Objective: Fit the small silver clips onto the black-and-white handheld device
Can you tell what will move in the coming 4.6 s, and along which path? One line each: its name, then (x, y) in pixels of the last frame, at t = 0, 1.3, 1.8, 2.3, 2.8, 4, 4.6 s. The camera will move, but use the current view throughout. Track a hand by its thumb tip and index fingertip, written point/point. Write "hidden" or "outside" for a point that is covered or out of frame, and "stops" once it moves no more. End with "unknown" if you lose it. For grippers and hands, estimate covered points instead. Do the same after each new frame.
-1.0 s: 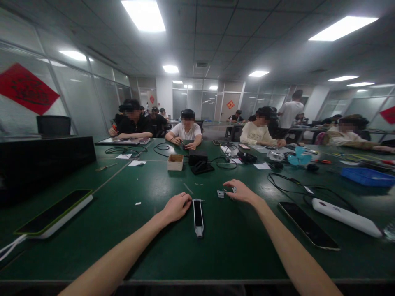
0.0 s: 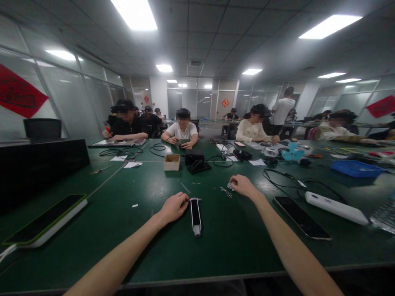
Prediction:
small silver clip: hidden (227, 191) (204, 195) (200, 198) stops
right hand: (232, 185)/(230, 184) (229, 191)/(228, 192) (207, 198)/(204, 198) (203, 201)/(199, 200) stops

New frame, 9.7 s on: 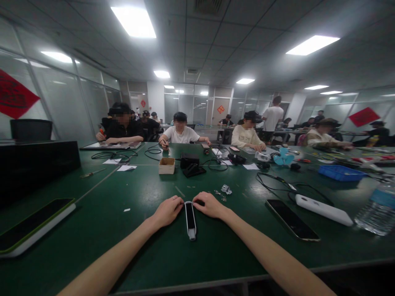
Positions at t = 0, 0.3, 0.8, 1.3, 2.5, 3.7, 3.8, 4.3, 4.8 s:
small silver clip: hidden hidden hidden hidden (217, 192) (194, 201) stops
right hand: (194, 205)/(193, 204) (194, 205)/(193, 204) (194, 205)/(193, 204) (215, 191)/(212, 190) (222, 192)/(218, 192) (198, 203)/(193, 203) stops

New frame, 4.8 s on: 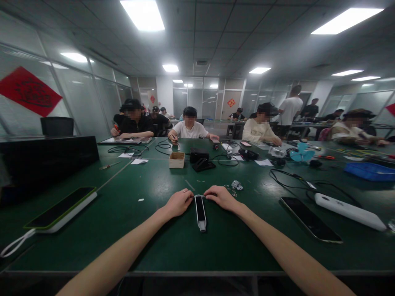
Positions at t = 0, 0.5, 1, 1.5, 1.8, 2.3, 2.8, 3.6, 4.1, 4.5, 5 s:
small silver clip: hidden hidden hidden hidden hidden (236, 193) (235, 194) (205, 195) stops
right hand: (206, 196)/(204, 196) (204, 198)/(202, 195) (204, 199)/(203, 196) (211, 195)/(210, 192) (237, 188)/(237, 189) (239, 193)/(235, 192) (239, 193)/(237, 194) (207, 196)/(205, 195) (208, 197)/(206, 196) (207, 197)/(205, 197) (209, 196)/(206, 193)

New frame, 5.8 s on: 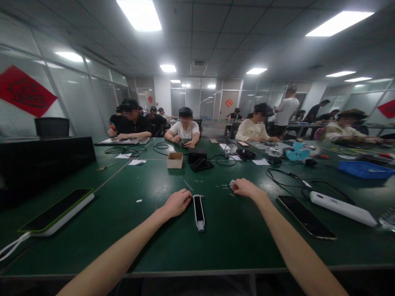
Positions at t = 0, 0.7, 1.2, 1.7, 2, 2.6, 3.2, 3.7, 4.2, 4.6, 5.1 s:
small silver clip: hidden (231, 192) (233, 193) (205, 192) (203, 194) stops
right hand: (237, 191)/(234, 191) (233, 192)/(233, 188) (234, 190)/(233, 189) (210, 196)/(205, 194) (207, 197)/(203, 196) (204, 199)/(201, 196) stops

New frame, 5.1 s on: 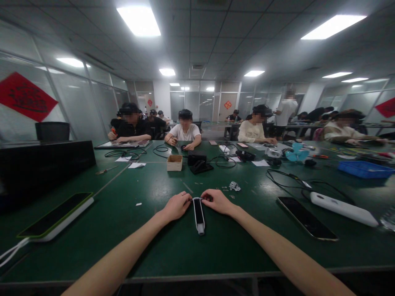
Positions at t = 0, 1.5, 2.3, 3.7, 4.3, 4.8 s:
small silver clip: hidden hidden hidden (231, 195) (195, 198) (196, 197)
right hand: (203, 201)/(201, 199) (202, 200)/(201, 200) (204, 202)/(202, 199) (233, 195)/(234, 196) (197, 200)/(196, 201) (198, 199)/(196, 200)

